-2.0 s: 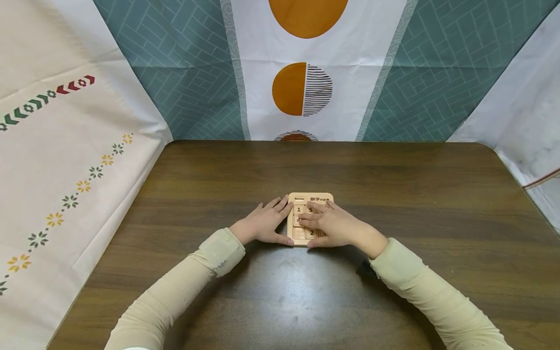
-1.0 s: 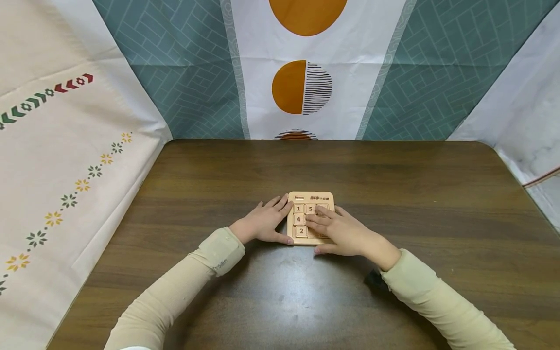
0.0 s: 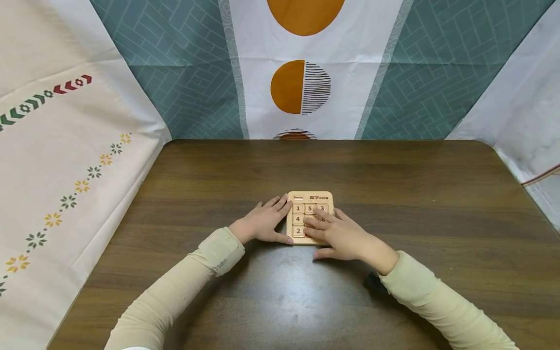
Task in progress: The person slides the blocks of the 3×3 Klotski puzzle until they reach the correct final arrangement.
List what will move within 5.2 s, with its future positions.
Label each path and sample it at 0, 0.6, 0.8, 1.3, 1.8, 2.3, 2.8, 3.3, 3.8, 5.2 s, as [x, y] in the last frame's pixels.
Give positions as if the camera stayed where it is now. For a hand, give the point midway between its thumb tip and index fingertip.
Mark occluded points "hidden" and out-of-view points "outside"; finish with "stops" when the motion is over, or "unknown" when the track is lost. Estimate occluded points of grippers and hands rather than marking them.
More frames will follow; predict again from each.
wooden tile numbered 2: [298, 231] [298, 231] [298, 231] [298, 231] [298, 231] [299, 228] [299, 218] stops
wooden tile numbered 4: [298, 220] [298, 220] [298, 220] [299, 220] [311, 218] [311, 218] [311, 218] [311, 218] [311, 222] [318, 219]
wooden tile numbered 6: [310, 227] [310, 231] [311, 230] [311, 230] [311, 230] [311, 230] [312, 230] [299, 231] stops
right hand: [306, 242] [311, 246] [309, 240] [303, 234] [311, 237] [301, 245] [307, 239] [305, 249] [312, 237] [318, 237]

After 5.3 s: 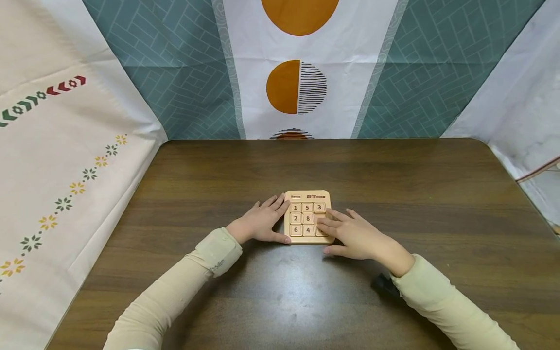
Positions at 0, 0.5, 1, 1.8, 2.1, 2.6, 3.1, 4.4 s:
wooden tile numbered 2: [296, 219] [296, 219] [296, 219] [296, 219] [296, 219] [296, 219] [296, 219] [307, 219]
wooden tile numbered 7: [321, 230] [321, 230] [321, 230] [319, 230] [319, 230] [308, 231] stops
wooden tile numbered 8: [308, 219] [308, 219] [320, 219] [320, 218] [320, 218] [320, 220] [321, 231] [321, 231]

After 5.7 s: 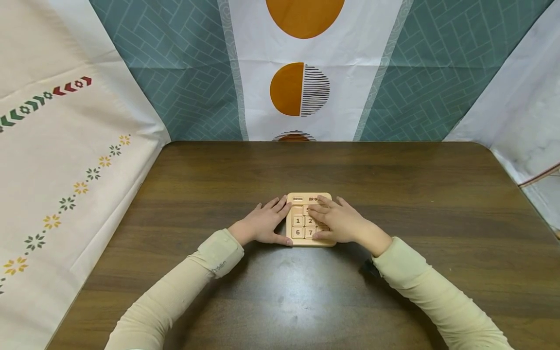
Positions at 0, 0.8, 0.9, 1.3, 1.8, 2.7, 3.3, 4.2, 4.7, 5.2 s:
wooden tile numbered 1: [297, 221] [297, 221] [297, 221] [297, 221] [297, 221] [297, 221] [297, 221] [297, 221] [300, 209] [298, 210]
wooden tile numbered 2: [310, 221] [311, 220] [311, 219] [310, 210] [310, 209] [310, 209] [322, 209] hidden hidden hidden
wooden tile numbered 3: [322, 209] [322, 209] [322, 209] [322, 209] [322, 209] [322, 220] stops
right hand: [306, 224] [308, 235] [308, 234] [310, 226] [314, 235] [319, 234] [319, 224] unknown

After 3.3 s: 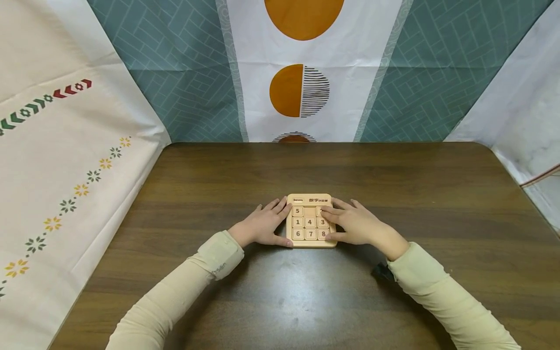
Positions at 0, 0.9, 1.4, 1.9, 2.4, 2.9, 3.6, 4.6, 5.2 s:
wooden tile numbered 2: [321, 211] hidden hidden hidden hidden [322, 210] [319, 211] [309, 211] [309, 211]
wooden tile numbered 4: [310, 222] [310, 222] [310, 222] [310, 221] [299, 222] stops
wooden tile numbered 5: [297, 211] hidden hidden [310, 210] [310, 210] [311, 222] stops

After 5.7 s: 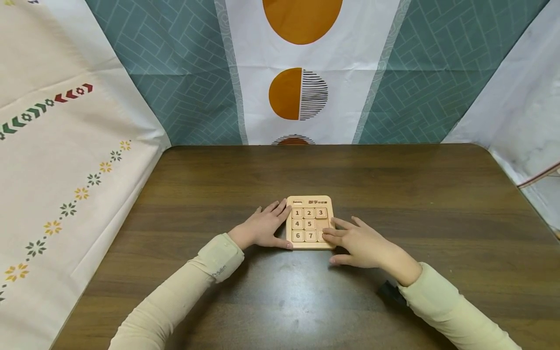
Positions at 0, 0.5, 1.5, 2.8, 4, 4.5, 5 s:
wooden tile numbered 4: [297, 224] [297, 224] [297, 224] [297, 224] [298, 235] stops
wooden tile numbered 5: [310, 224] [310, 224] [310, 224] hidden [308, 223] [299, 223] [298, 224]
wooden tile numbered 6: [297, 236] [297, 236] [297, 236] [297, 236] [297, 236] [305, 232] [311, 229]
wooden tile numbered 7: [311, 236] [311, 236] [323, 235] hidden hidden hidden hidden
wooden tile numbered 8: [323, 235] [322, 224] stops
right hand: [323, 249] [322, 238] [321, 252] [299, 241] [309, 239] [301, 240] [310, 245]

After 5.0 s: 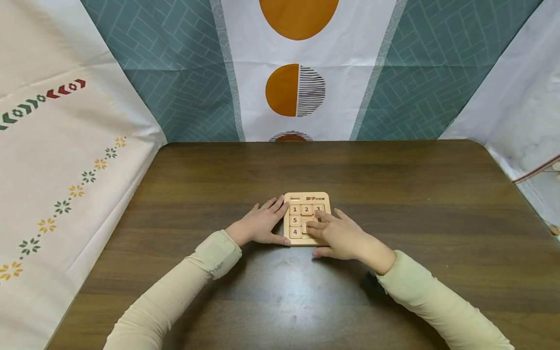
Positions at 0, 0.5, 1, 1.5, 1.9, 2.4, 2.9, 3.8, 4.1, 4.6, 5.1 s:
wooden tile numbered 5: [295, 221] [295, 221] [295, 221] [295, 221] [295, 221] [295, 221] [295, 221] [304, 221] stops
wooden tile numbered 6: [307, 227] [308, 221] [306, 222] [306, 222] [306, 222] [308, 222] [318, 222] hidden hidden hidden [320, 220]
wooden tile numbered 8: [319, 221] [319, 221] [319, 221] [318, 223] [320, 233] [320, 233] [320, 233] [320, 233] [320, 233] hidden hidden
right hand: [307, 243] [312, 238] [310, 249] [318, 237] [321, 248] [309, 236] [320, 238] [305, 238] [309, 238] [312, 242] [312, 244]

